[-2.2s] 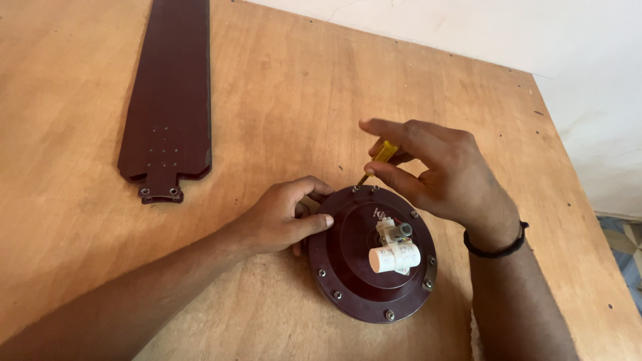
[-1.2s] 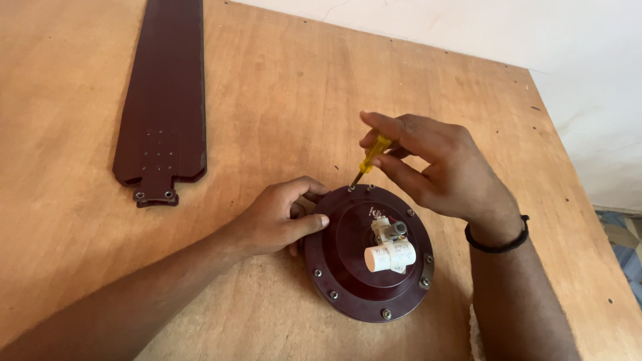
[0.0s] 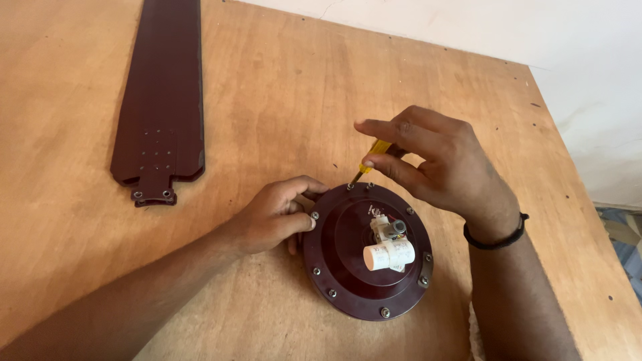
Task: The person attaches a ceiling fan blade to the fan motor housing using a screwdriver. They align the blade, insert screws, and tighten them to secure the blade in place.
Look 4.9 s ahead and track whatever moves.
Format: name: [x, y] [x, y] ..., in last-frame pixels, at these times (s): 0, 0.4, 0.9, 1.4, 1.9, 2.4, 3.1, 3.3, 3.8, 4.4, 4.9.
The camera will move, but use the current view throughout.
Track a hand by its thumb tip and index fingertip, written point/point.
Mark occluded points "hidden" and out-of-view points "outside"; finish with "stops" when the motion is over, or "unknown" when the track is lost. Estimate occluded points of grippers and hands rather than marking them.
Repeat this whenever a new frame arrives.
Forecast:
right hand: [368, 162]/[361, 126] [376, 156]/[360, 119] [384, 156]/[363, 125] [382, 160]/[363, 125] [376, 161]/[361, 124] [374, 161]/[357, 115] [364, 162]/[350, 122] [366, 164]/[351, 123] [365, 164]/[353, 122] [372, 156]/[354, 128] [373, 162]/[353, 129]

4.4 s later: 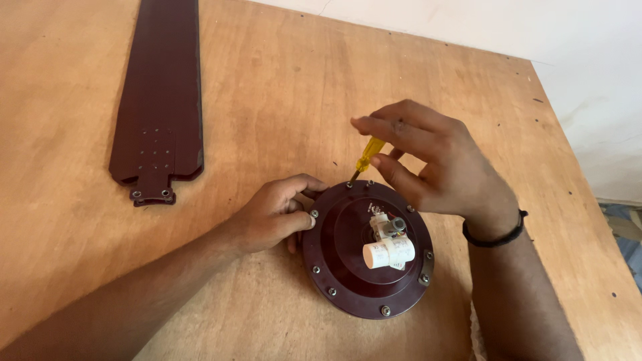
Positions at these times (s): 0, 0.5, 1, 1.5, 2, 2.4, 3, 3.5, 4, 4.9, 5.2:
yellow-handled screwdriver: [368, 153] [368, 155] [368, 152] [368, 153] [370, 155] [367, 154] [365, 152] [355, 157] [364, 159] stops
left hand: [309, 220]/[326, 193] [308, 220]/[325, 191] [308, 221]/[325, 192] [308, 221]/[325, 192] [308, 220]/[325, 192] [316, 216]/[325, 189] [329, 207]/[335, 197] [325, 214]/[326, 203] [329, 218]/[331, 209] [325, 210]/[316, 223] [325, 209]/[317, 221]
right hand: [373, 154]/[355, 126] [374, 161]/[354, 128] [372, 157]/[355, 119] [371, 162]/[353, 118] [371, 165]/[352, 125] [368, 161]/[351, 126] [377, 149]/[351, 122] [356, 150]/[341, 132] [358, 158]/[360, 139] [372, 162]/[364, 143] [372, 157]/[358, 136]

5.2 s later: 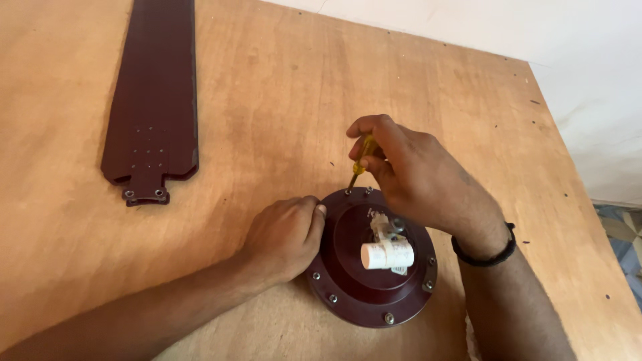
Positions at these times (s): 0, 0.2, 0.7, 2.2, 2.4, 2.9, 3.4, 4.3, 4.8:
yellow-handled screwdriver: [363, 158] [380, 143] [391, 138] [388, 138] [385, 136] stops
maroon fan motor housing: [371, 256] [371, 253] [363, 233] stops
left hand: [322, 207]/[313, 219] [322, 205]/[313, 215] [320, 195]/[310, 205] [320, 198]/[306, 212] [321, 197]/[306, 211] [321, 196]/[306, 210] [321, 198]/[306, 214] stops
right hand: [371, 155]/[356, 133] [386, 145]/[375, 105] [401, 136]/[394, 100] [384, 137]/[381, 93] [381, 139]/[380, 84] [380, 140]/[373, 85] [380, 139]/[374, 85] [369, 138]/[370, 98] [370, 139]/[371, 95]

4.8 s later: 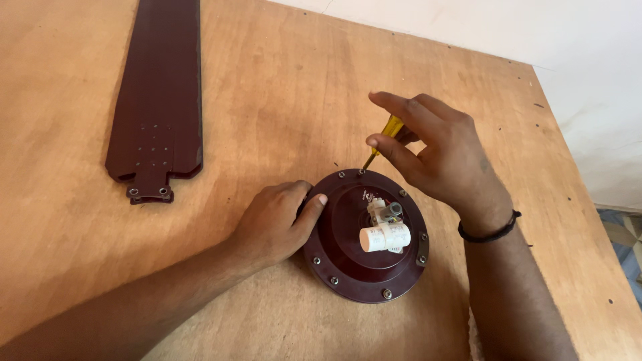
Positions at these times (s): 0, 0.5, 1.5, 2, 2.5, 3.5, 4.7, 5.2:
yellow-handled screwdriver: [385, 137] [383, 139] [383, 141] [383, 142] [381, 141] [378, 139] [378, 136] [371, 135]
right hand: [373, 141]/[375, 97] [372, 146]/[371, 102] [372, 148]/[369, 106] [371, 152]/[369, 102] [368, 153]/[366, 107] [371, 145]/[366, 101] [381, 140]/[370, 106] [366, 137]/[365, 117]

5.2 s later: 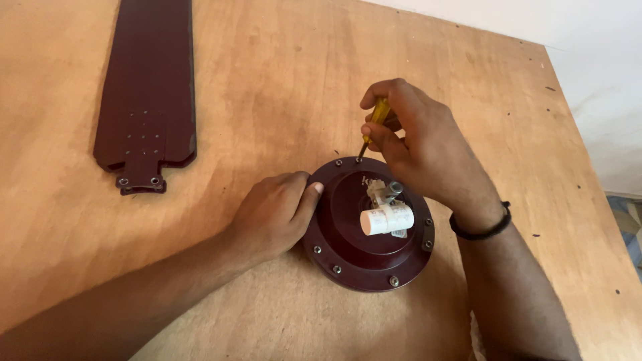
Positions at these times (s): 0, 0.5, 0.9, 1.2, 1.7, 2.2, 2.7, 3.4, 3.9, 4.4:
yellow-handled screwdriver: [374, 124] [378, 125] [375, 121] [382, 120] [439, 123] [390, 154] [408, 130] [398, 139] [396, 134] [451, 64]
maroon fan motor housing: [368, 224] [366, 225] [370, 222] [367, 227] [367, 222] [362, 220] [359, 185] [360, 189] [359, 190] [376, 186]
left hand: [319, 185]/[303, 205] [319, 188]/[303, 206] [319, 185]/[304, 202] [320, 188]/[308, 198] [309, 195]/[287, 218] [317, 190]/[317, 196] [307, 204]/[292, 220] [325, 214]/[311, 149] [314, 186]/[312, 145] [330, 213]/[325, 138]
right hand: [368, 126]/[368, 104] [380, 134]/[366, 87] [382, 123]/[370, 94] [381, 121]/[382, 71] [420, 133]/[427, 138] [384, 167]/[399, 177] [400, 138]/[401, 135] [400, 146]/[395, 147] [394, 143]/[396, 147] [437, 86]/[434, 65]

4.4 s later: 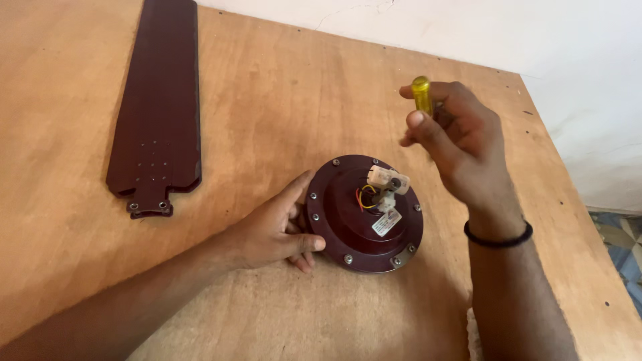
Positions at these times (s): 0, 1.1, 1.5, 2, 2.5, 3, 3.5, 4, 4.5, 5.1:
yellow-handled screwdriver: [422, 101] [332, 165] [331, 165] [328, 171] [326, 169] [327, 176] [329, 172] [334, 158] stops
left hand: [321, 240]/[315, 168] [329, 248]/[320, 176] [329, 247]/[322, 174] [327, 245]/[321, 174] [326, 245]/[324, 175] [325, 245]/[323, 178] [321, 243]/[324, 173] [319, 230]/[323, 192] [320, 230]/[329, 200] [317, 230]/[326, 194]
right hand: [411, 121]/[407, 102] [328, 178]/[327, 131] [321, 169]/[327, 135] [329, 174]/[319, 136] [316, 180]/[316, 145] [320, 179]/[307, 143] [329, 178]/[309, 132] [339, 161]/[329, 125] [332, 160]/[326, 130] [343, 155]/[329, 136]

